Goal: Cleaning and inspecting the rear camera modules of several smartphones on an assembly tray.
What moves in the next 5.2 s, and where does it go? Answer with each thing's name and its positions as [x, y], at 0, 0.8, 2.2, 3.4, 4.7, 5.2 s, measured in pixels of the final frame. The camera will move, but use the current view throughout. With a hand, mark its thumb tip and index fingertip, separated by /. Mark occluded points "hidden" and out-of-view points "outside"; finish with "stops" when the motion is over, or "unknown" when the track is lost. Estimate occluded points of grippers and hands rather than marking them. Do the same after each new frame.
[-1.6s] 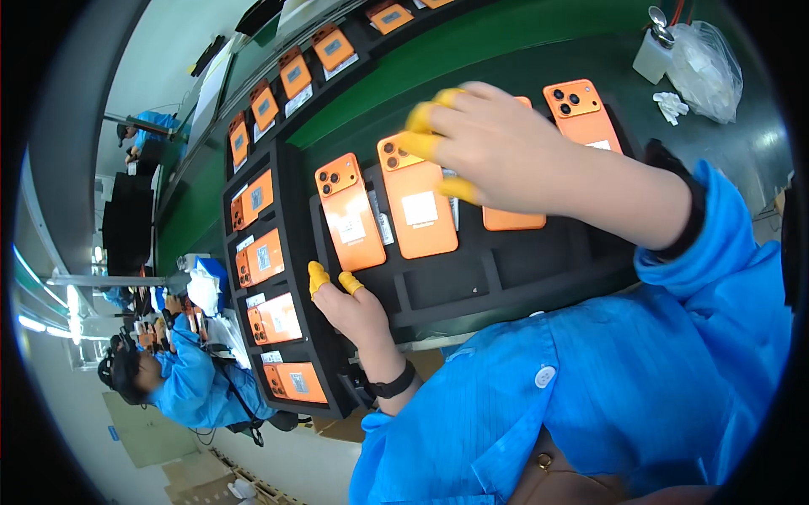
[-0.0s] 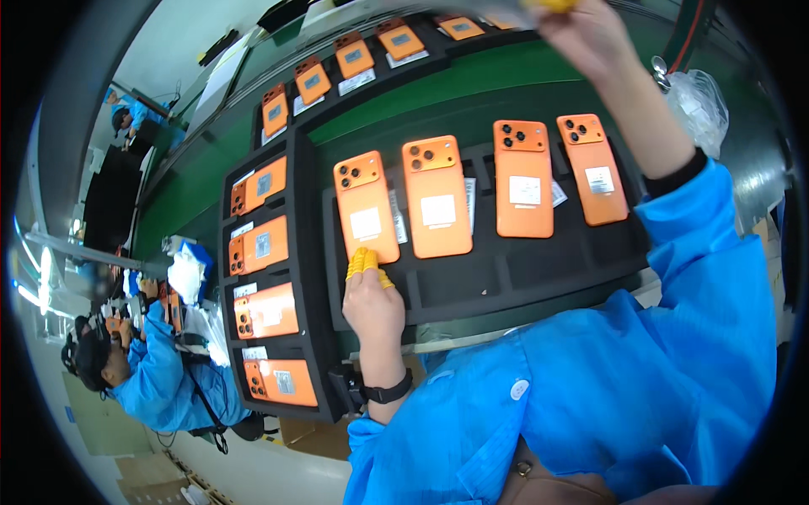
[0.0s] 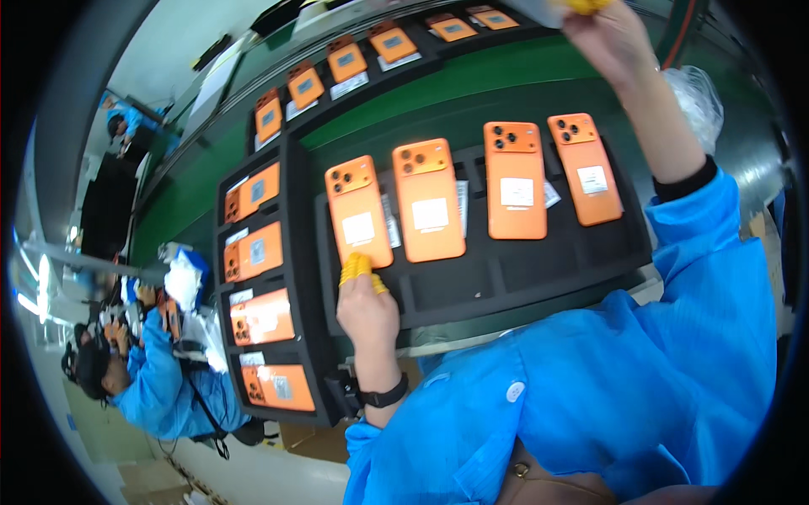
clear plastic bag: [533, 10] [706, 215] [682, 146] stops
white cleaning wipe: [645, 140] [645, 140] [645, 140] [635, 142] [537, 173] [550, 170]
left hand: [371, 288]/[364, 270] [437, 232]/[432, 212] [515, 251]/[490, 225] [563, 219]/[544, 173] [539, 177]/[517, 151] [569, 180]/[528, 143]
right hand: outside [686, 261]/[685, 260] [577, 163]/[576, 119] [626, 118]/[626, 103] [563, 153]/[551, 158] [575, 156]/[563, 159]

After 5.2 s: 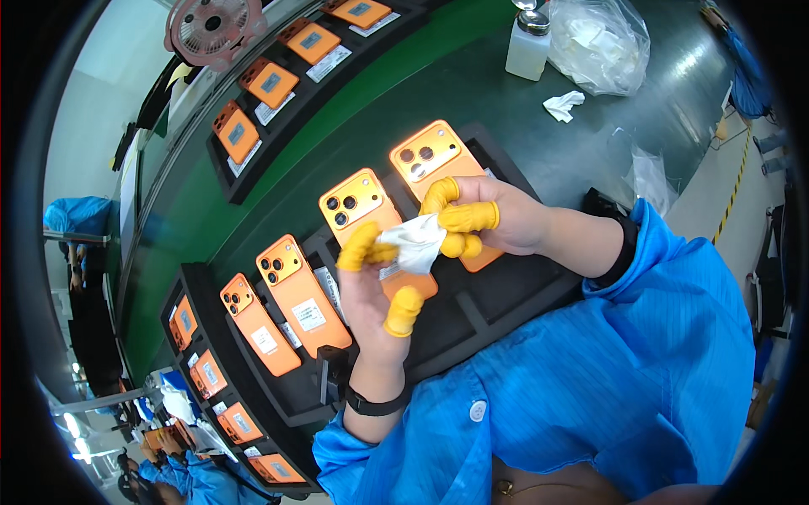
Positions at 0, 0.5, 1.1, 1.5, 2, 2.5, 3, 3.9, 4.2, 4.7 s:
white cleaning wipe: [412, 242] [421, 248] [384, 242] [370, 249] [417, 225] [412, 211] [455, 255] [440, 232] [492, 92] [491, 70]
left hand: [411, 286]/[363, 229] [424, 260]/[402, 233] [318, 273]/[336, 227] [348, 269]/[336, 236] [375, 268]/[345, 243] [407, 265]/[349, 228] [389, 274]/[352, 220] [429, 257]/[385, 224] [400, 256]/[366, 223] [403, 254]/[373, 225]
right hand: [441, 217]/[427, 223] [445, 227]/[428, 231] [455, 201]/[439, 193] [434, 291]/[408, 232] [427, 226]/[402, 223] [428, 214]/[407, 229] [460, 250]/[424, 241] [444, 217]/[414, 192] [505, 76]/[484, 60] [563, 86]/[561, 59]

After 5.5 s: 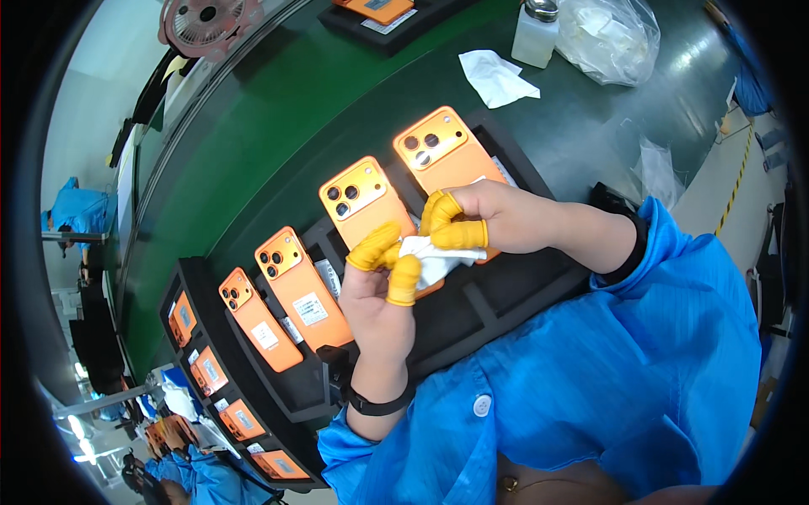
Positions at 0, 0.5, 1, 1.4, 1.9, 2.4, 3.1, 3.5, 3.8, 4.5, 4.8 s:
white cleaning wipe: [437, 259] [416, 280] [433, 295] [415, 289] [446, 240] [450, 234] [436, 263] [464, 257] [431, 277] [550, 1] [549, 2]
left hand: [412, 262]/[391, 228] [351, 267]/[367, 233] [372, 255]/[386, 226] [318, 258]/[362, 228] [413, 295]/[326, 248] [439, 275]/[382, 219] [394, 287]/[373, 229] [441, 259]/[430, 227] [444, 251]/[412, 230] [462, 269]/[437, 232] [472, 281]/[449, 244]
right hand: [434, 244]/[430, 239] [434, 247]/[430, 249] [446, 299]/[440, 284] [448, 262]/[453, 266] [454, 181]/[418, 197] [459, 186]/[423, 196] [437, 274]/[418, 250] [445, 253]/[427, 233] [438, 274]/[417, 245] outside [569, 7]/outside

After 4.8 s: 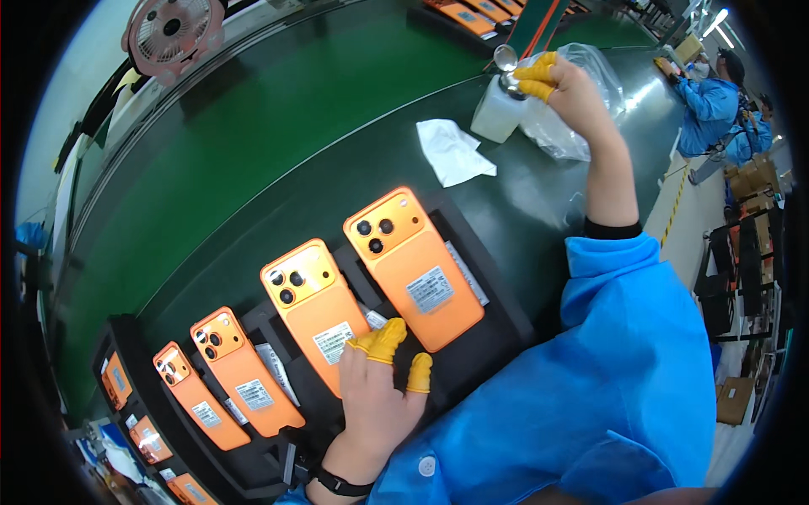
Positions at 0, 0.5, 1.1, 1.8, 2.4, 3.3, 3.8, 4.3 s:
white cleaning wipe: [512, 80] [434, 112] [394, 219] [373, 245] [402, 192] [526, 67] [345, 125] [280, 261]
left hand: [421, 361]/[399, 329] [432, 372]/[417, 336] [456, 385]/[432, 335] [453, 386]/[433, 334] [453, 379]/[432, 335] [443, 379]/[420, 328] [413, 383]/[371, 342] [400, 392]/[344, 354]
right hand: [528, 85]/[530, 73] [453, 128]/[445, 117] [422, 214]/[413, 209] [409, 239]/[394, 233] [426, 203]/[410, 200] [544, 68]/[547, 57] [359, 130]/[360, 113] [298, 262]/[287, 258]

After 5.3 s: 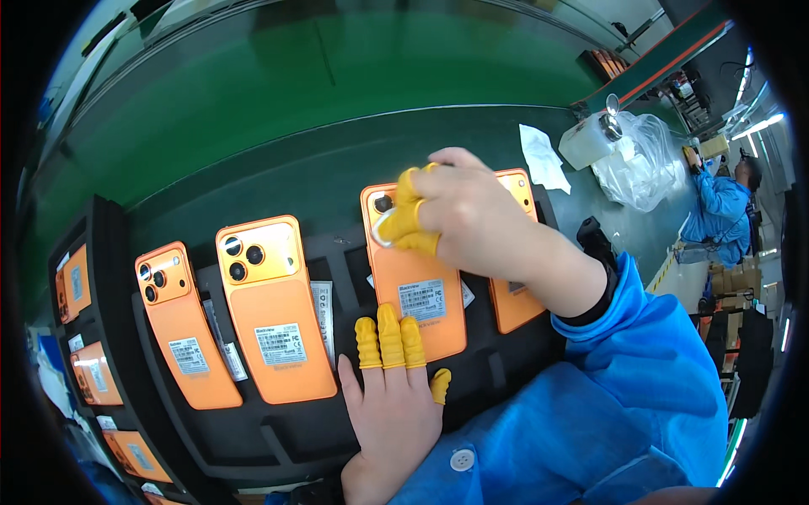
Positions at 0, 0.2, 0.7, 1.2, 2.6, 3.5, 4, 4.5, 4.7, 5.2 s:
white cleaning wipe: [382, 231] [399, 207] [396, 213] [405, 215] [252, 253] [273, 234] [258, 230] hidden hidden hidden
left hand: [440, 378]/[402, 325] [443, 375]/[406, 322] [444, 375]/[408, 323] [439, 375]/[401, 321] [358, 396]/[297, 349] [359, 396]/[299, 348] [358, 397]/[296, 348] [358, 388]/[297, 343] stops
right hand: [423, 226]/[408, 222] [421, 221]/[413, 208] [422, 220]/[418, 209] [435, 211]/[433, 203] [276, 266]/[255, 253] [294, 242]/[287, 225] [271, 230]/[265, 216] [183, 257]/[170, 244] [185, 269]/[175, 259] [179, 273]/[179, 269]

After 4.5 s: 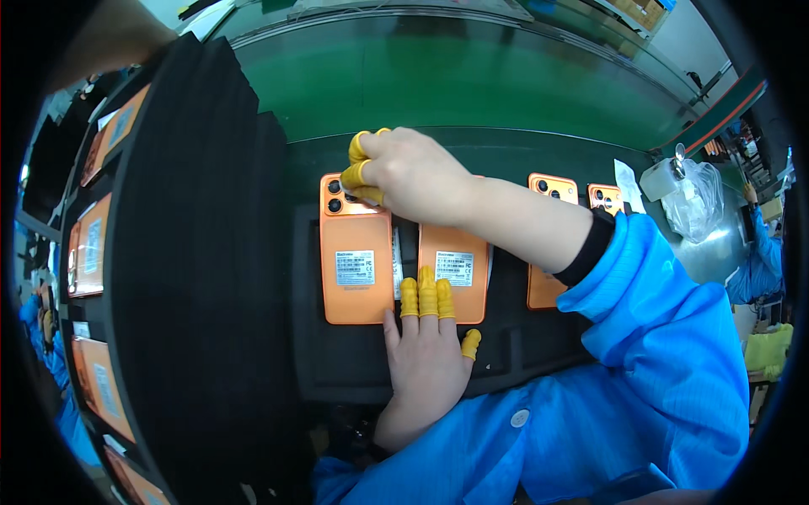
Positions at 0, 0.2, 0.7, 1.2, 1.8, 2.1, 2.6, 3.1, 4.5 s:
white cleaning wipe: hidden hidden hidden hidden [345, 162] [324, 191] [390, 202] [651, 206] [639, 221]
left hand: [470, 336]/[436, 285] [470, 336]/[438, 285] [471, 334]/[438, 286] [467, 329]/[434, 282] [383, 307]/[330, 278] [391, 310]/[333, 284] [390, 309]/[333, 284] [354, 298]/[306, 272] [528, 296]/[521, 244]
right hand: [365, 192]/[355, 179] [353, 205]/[346, 195] [348, 207]/[345, 205] [372, 170]/[364, 161] [355, 168]/[349, 158] [341, 188]/[332, 184] [387, 185]/[376, 174] [656, 183]/[655, 173] [648, 214]/[648, 202]

